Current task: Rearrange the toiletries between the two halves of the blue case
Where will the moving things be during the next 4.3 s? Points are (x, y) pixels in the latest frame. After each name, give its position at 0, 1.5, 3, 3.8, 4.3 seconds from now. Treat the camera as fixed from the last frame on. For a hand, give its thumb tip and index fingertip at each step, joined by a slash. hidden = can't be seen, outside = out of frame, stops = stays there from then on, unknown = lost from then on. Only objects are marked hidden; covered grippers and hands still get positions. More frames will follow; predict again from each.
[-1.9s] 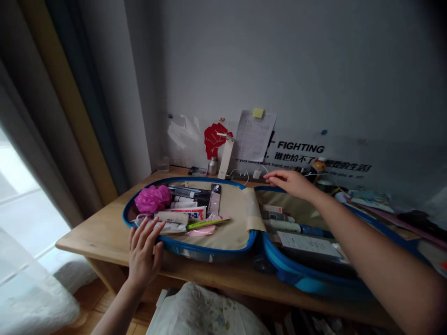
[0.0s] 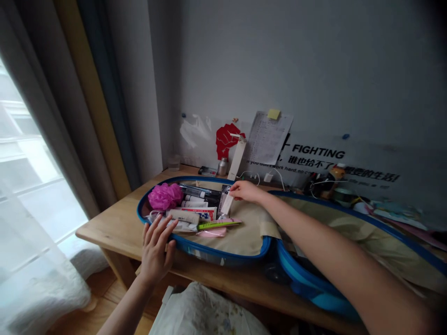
long white box: hidden hidden (319, 255) (320, 246) (229, 175)
right hand: (226, 192)/(227, 192) (231, 219)/(222, 219) (348, 272)/(318, 251) (352, 260)/(322, 243) (239, 185)/(237, 172)

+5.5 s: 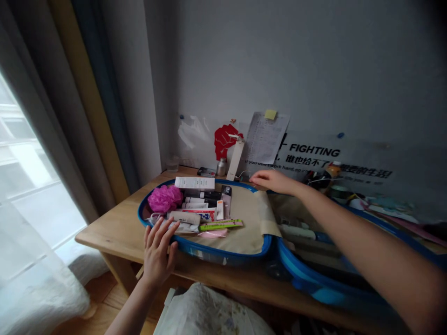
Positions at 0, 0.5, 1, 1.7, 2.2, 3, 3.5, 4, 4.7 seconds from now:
black cylindrical bottle: hidden (338, 267) (337, 234) (194, 225) (198, 233) stops
small clear bottle: (292, 223) (292, 223) (292, 223) (292, 223) (291, 222) (289, 219) (288, 218) (298, 216) (211, 193)
left hand: (173, 240)/(178, 222) (173, 239)/(177, 221) (173, 239)/(177, 220) (185, 232)/(190, 210) (185, 229)/(192, 217) (179, 230)/(188, 220) stops
right hand: (248, 179)/(247, 183) (354, 283)/(321, 262) (353, 246)/(333, 225) (193, 235)/(194, 215) (239, 196)/(236, 195) (283, 222)/(281, 220) (282, 222)/(283, 221) (299, 217)/(299, 217) (220, 200)/(214, 188)

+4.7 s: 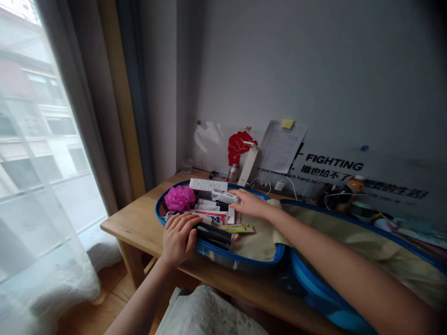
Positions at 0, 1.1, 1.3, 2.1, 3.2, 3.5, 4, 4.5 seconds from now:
small clear bottle: (224, 197) (203, 195) (198, 196) (209, 198) stops
white spray bottle: (317, 248) (317, 248) (317, 248) hidden (307, 241) (315, 205) (212, 205) (205, 205)
right hand: (232, 205)/(227, 192) (202, 200)/(203, 191) (198, 203)/(199, 193) (224, 185)/(219, 184) (322, 242)/(317, 237) (319, 211)/(314, 212) (219, 211)/(217, 201) (212, 210)/(212, 207)

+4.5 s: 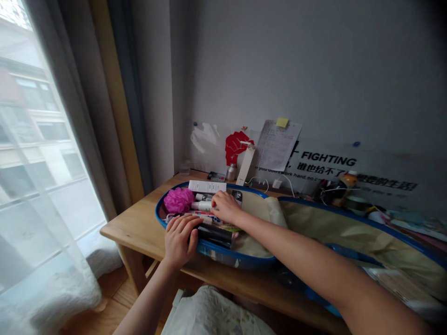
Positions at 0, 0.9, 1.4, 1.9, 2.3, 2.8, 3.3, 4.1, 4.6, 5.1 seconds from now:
blue bottle: (346, 253) (343, 250) (340, 246) (296, 199) (209, 212) (198, 212) (199, 214) (200, 209) (217, 217) (217, 217)
right hand: (212, 210)/(211, 207) (328, 238)/(332, 238) (331, 229)/(340, 234) (295, 206)/(292, 198) (210, 220)/(208, 209) (203, 214)/(198, 212) (207, 226)/(199, 214) (205, 212)/(194, 205) (213, 199)/(206, 198) (234, 205)/(227, 202)

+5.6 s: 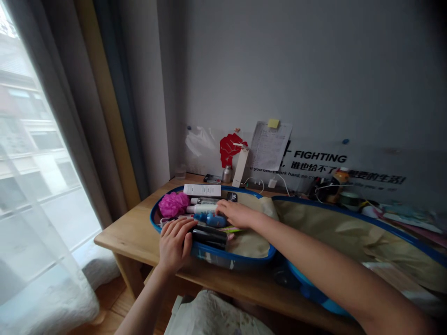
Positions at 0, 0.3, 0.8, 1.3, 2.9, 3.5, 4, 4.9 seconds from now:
small thin metal clip: (319, 245) (319, 245) (319, 245) (319, 245) (311, 237) (253, 190) (232, 204) (234, 210)
right hand: (228, 217)/(216, 214) (227, 220)/(214, 214) (226, 222)/(211, 212) (300, 205)/(302, 209) (308, 234)/(315, 235) (245, 194)/(249, 197) (230, 204)/(233, 204) (228, 210)/(230, 210)

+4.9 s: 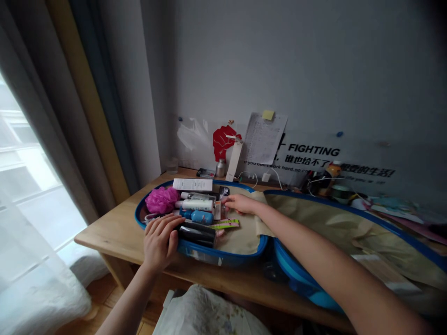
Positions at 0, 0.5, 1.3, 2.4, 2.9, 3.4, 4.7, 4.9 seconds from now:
right hand: (220, 205)/(222, 205) (225, 202)/(221, 197) (221, 199)/(225, 206) (220, 206)/(223, 208) (225, 191)/(224, 200) (223, 191)/(225, 195) (223, 205)/(226, 207) (224, 205)/(228, 206)

